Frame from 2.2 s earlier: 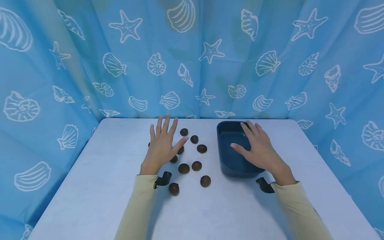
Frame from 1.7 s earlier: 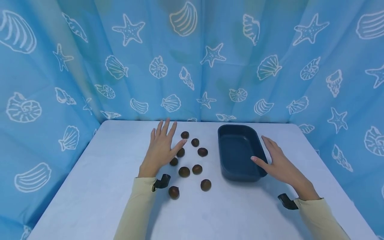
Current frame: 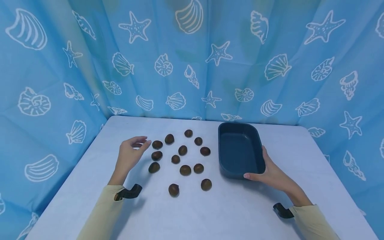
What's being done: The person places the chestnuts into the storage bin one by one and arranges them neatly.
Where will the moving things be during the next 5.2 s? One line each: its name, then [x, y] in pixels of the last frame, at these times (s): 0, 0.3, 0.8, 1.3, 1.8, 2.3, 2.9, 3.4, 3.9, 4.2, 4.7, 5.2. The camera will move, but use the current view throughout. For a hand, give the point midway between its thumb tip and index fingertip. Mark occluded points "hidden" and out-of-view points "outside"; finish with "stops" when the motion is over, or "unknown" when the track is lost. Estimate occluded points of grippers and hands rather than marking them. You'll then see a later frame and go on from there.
brown chestnut: [154, 167] [154, 167] [154, 166] [155, 166] [155, 161] [166, 157] [190, 149] [209, 148] [230, 149] [239, 151] [246, 156] [249, 162]
left hand: [154, 139] [154, 153] [158, 164] [160, 166] [160, 161] [170, 156] [192, 149] [212, 147] [232, 148] [241, 149] [248, 155] [251, 161]

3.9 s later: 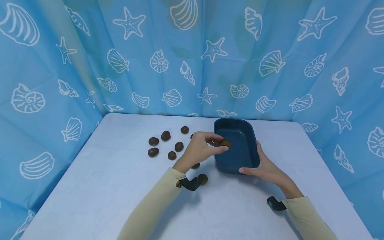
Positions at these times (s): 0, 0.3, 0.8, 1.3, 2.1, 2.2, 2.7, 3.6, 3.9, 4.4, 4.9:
brown chestnut: [225, 145] [234, 146] [241, 152] [244, 158] [243, 163] [243, 163] [242, 164] stops
left hand: [227, 143] [236, 145] [243, 151] [245, 156] [244, 162] [243, 162] [243, 164] [243, 155] [221, 139] [178, 122] [160, 126]

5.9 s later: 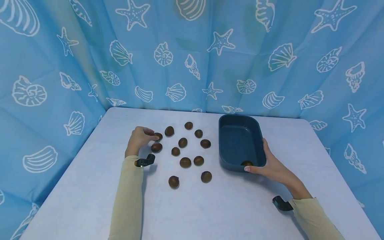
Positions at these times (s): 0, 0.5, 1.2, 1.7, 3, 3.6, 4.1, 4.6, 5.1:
brown chestnut: [157, 137] [157, 136] [158, 131] [163, 123] [203, 127] [215, 134] [229, 139] [235, 147] [236, 155]
left hand: [160, 135] [161, 136] [162, 131] [166, 123] [203, 127] [217, 135] [230, 139] [237, 147] [238, 155]

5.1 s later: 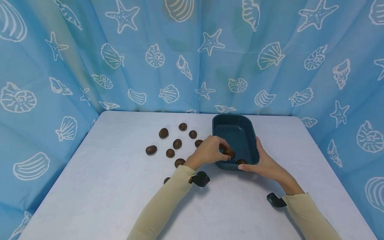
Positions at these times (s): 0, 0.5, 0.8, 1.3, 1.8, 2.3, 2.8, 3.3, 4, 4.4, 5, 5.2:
left hand: [231, 153] [230, 156] [230, 156] [230, 157] [231, 147] [193, 125] [165, 120] [164, 126] [167, 131] stops

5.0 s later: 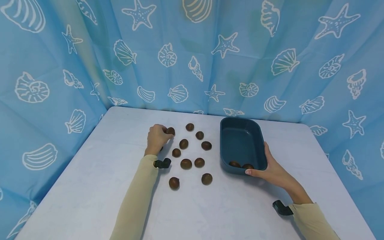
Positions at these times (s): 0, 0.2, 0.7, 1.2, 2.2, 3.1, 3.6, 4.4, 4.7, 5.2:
brown chestnut: [170, 132] [169, 130] [175, 124] [182, 123] [215, 133] [235, 145] [235, 151] [232, 153] stops
left hand: [174, 134] [173, 132] [178, 126] [185, 125] [217, 134] [236, 145] [236, 150] [234, 154] stops

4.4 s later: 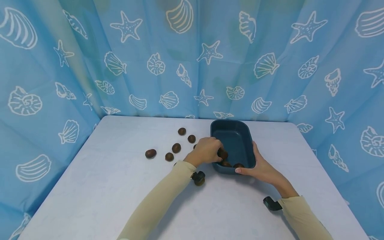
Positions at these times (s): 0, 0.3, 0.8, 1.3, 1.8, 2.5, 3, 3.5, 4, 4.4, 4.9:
brown chestnut: [176, 148] [176, 148] [176, 148] [176, 148] [176, 148] [176, 148] [176, 148] [176, 147] [177, 147] [181, 142] [188, 135]
left hand: [224, 154] [224, 156] [225, 156] [224, 151] [194, 133] [180, 136] [180, 143] [180, 146] [181, 148] [184, 143] [190, 136]

